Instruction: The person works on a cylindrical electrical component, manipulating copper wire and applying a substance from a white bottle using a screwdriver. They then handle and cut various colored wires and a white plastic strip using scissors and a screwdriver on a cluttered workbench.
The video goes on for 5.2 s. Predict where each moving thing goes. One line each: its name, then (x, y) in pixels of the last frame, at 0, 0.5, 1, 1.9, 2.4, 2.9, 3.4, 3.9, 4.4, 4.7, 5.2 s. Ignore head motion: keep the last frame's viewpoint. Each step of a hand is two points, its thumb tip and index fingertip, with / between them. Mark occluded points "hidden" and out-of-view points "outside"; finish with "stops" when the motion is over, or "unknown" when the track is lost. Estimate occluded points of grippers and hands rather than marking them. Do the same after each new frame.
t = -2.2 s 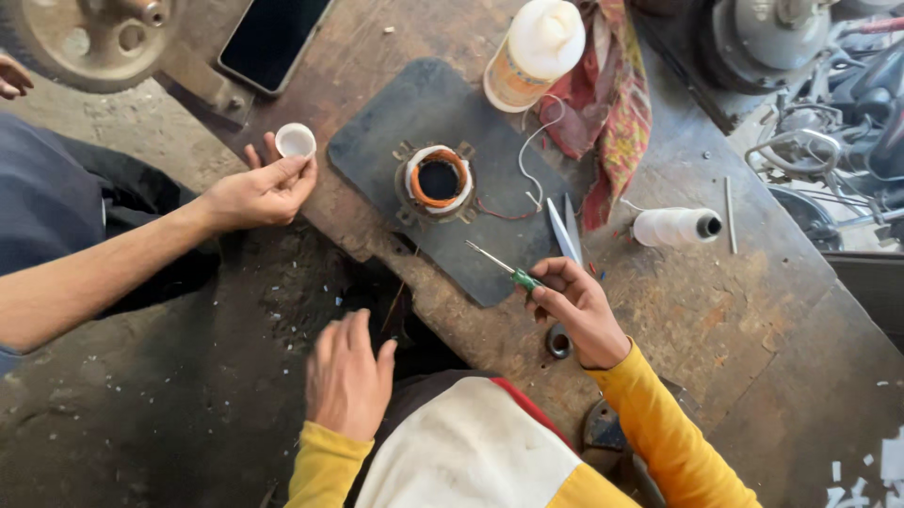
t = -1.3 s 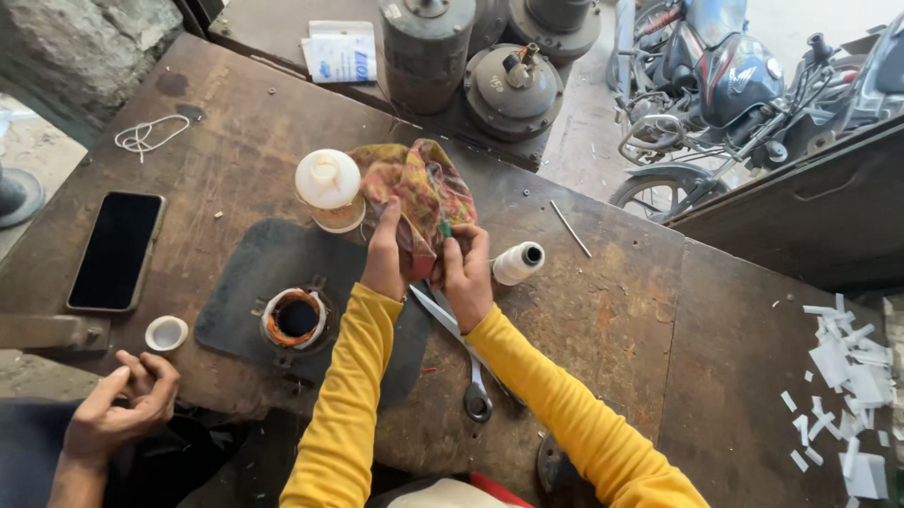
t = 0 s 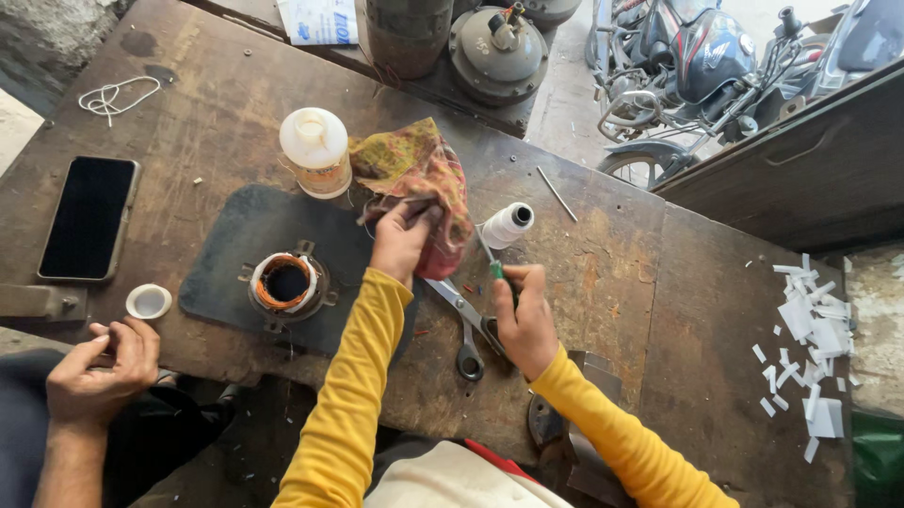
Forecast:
green-handled screwdriver: (493, 264) (459, 342) (462, 356) stops
red and yellow patterned rag: (417, 186) (398, 194) (363, 216) stops
white bottle cap: (148, 302) (148, 302) (143, 297) (293, 102) (279, 139) (398, 364) (371, 365) (331, 353) (285, 340) (234, 325) hidden
white bottle with orange label: (316, 152) (316, 152) (316, 152) (306, 144) (319, 142) (383, 375) (359, 376) (414, 421) (302, 357) (258, 343) (266, 435)
left hand: (431, 209)/(433, 197) (441, 262)/(425, 259) (161, 311)/(114, 266) (335, 181)/(245, 112) (341, 178)/(265, 121) (381, 462)/(347, 333) (391, 434)/(301, 362) (407, 491)/(439, 407) (362, 407)/(265, 323) (313, 365)/(185, 308) (308, 456)/(183, 413)
right hand: (492, 291)/(501, 280) (472, 358)/(468, 339) (342, 342)/(334, 323) (312, 131)/(267, 79) (314, 156)/(253, 127) (443, 373)/(362, 354) (413, 395)/(339, 325) outside (424, 402)/(436, 350) (326, 441)/(232, 283) (275, 447)/(273, 374)

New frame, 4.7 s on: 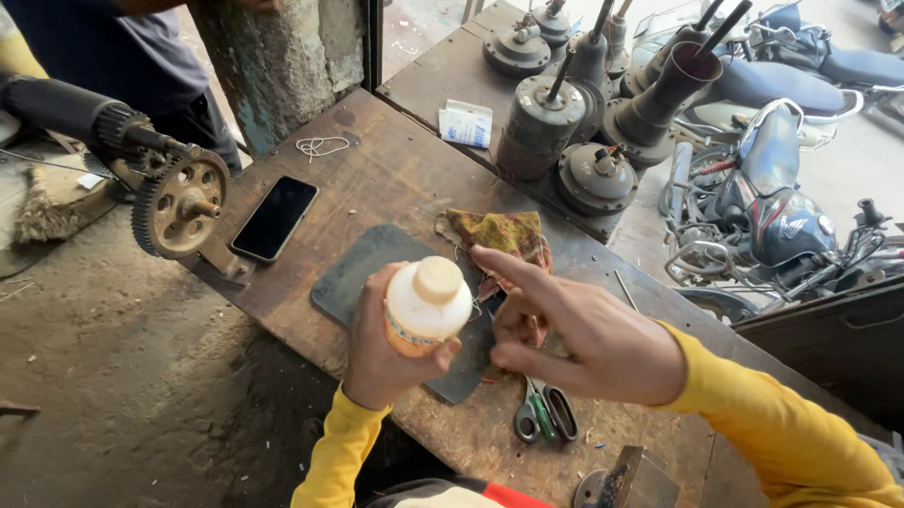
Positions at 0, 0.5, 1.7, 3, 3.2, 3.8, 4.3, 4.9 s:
white bottle with orange label: (424, 310) (396, 387) outside hidden hidden hidden hidden hidden
left hand: (452, 340)/(404, 264) (424, 416)/(372, 336) outside outside outside unknown
right hand: (495, 358)/(481, 236) (414, 390)/(424, 337) outside unknown

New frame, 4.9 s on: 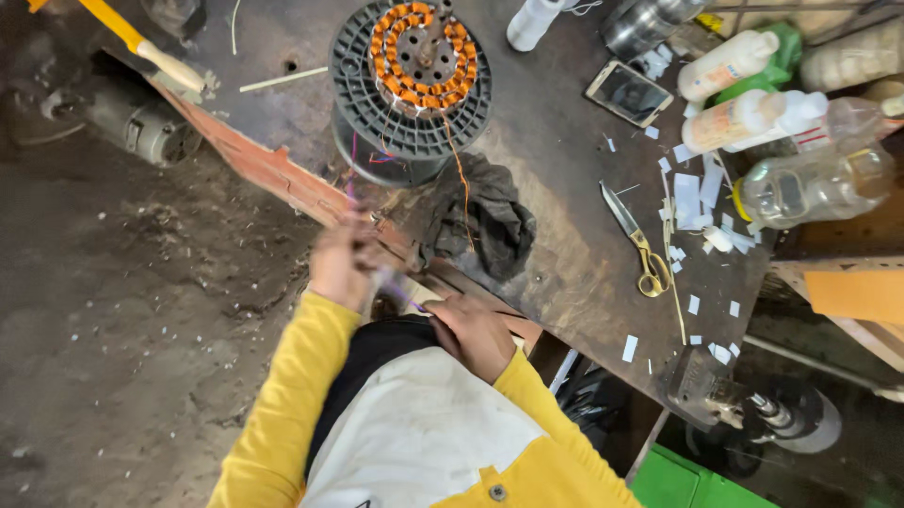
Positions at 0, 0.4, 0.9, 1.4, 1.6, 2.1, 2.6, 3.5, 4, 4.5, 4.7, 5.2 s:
gold-handled scissors: (638, 243) (638, 243) (638, 243) (638, 243) (638, 243) (629, 232) (469, 355) (431, 274) (539, 234) hidden hidden hidden
blue wire: (395, 289) (314, 273) (282, 250) (305, 216) (235, 224) (239, 194) (228, 195) (233, 146) (241, 73) (295, 222) (212, 286) outside
red wire: (395, 289) (314, 271) (275, 245) (301, 211) (235, 219) (241, 191) (228, 188) (224, 129) (242, 69) (286, 219) (206, 281) outside
left hand: (350, 219)/(365, 217) (307, 231)/(320, 232) (290, 222)/(287, 219) (337, 171)/(348, 164) (321, 139)/(328, 140) (300, 134)/(305, 131) (297, 118)/(296, 121) (261, 68)/(272, 76) (221, 82)/(230, 66) (266, 197)/(287, 197) (189, 268)/(207, 266) outside
right hand: (438, 318)/(428, 302) (362, 252)/(357, 236) (316, 212)/(305, 211) (299, 227)/(292, 231) (456, 299)/(460, 285) (642, 263)/(644, 256) (475, 389)/(465, 377) (430, 313)/(455, 295) (567, 270)/(572, 250) (299, 264)/(319, 252) (183, 294)/(220, 293) outside

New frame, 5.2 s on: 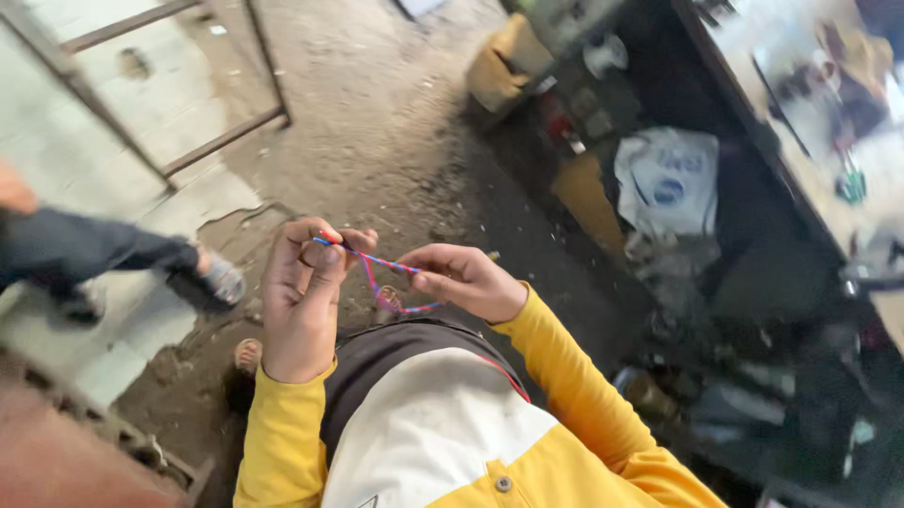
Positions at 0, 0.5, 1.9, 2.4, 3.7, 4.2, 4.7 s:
blue wire: (379, 264) (695, 123) outside outside outside outside outside
red wire: (379, 264) (621, 166) hidden outside (891, 193) stops
left hand: (331, 257)/(327, 244) (658, 57)/(659, 50) outside outside (858, 184)/(848, 195) outside outside
right hand: (424, 283)/(409, 272) (709, 213)/(704, 206) unknown

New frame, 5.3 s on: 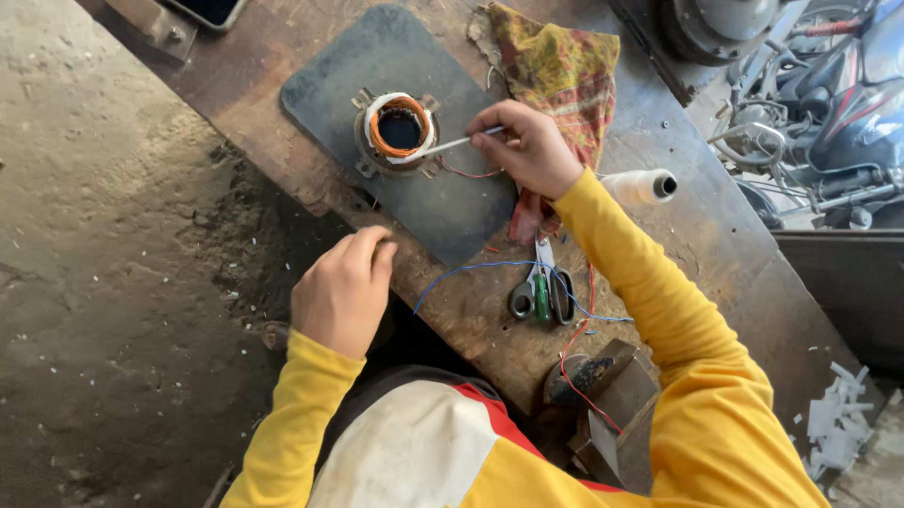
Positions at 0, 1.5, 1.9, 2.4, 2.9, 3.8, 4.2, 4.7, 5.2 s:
short white sleeve piece: (459, 143) outside outside hidden hidden hidden hidden hidden hidden
left hand: (390, 247)/(383, 237) outside unknown
right hand: (477, 142)/(475, 130) outside outside unknown

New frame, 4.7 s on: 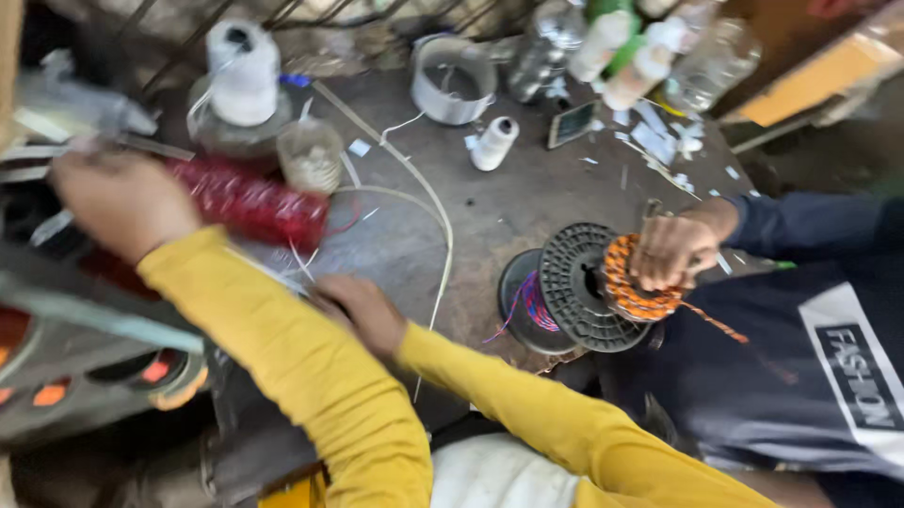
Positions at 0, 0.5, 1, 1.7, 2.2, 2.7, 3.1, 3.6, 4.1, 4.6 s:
long white plastic strip: (268, 271) (474, 349) outside outside hidden hidden hidden hidden hidden hidden
left hand: (99, 144)/(96, 141) (273, 140)/(257, 116) outside outside unknown
right hand: (313, 304)/(307, 288) (572, 393)/(554, 382) outside outside unknown

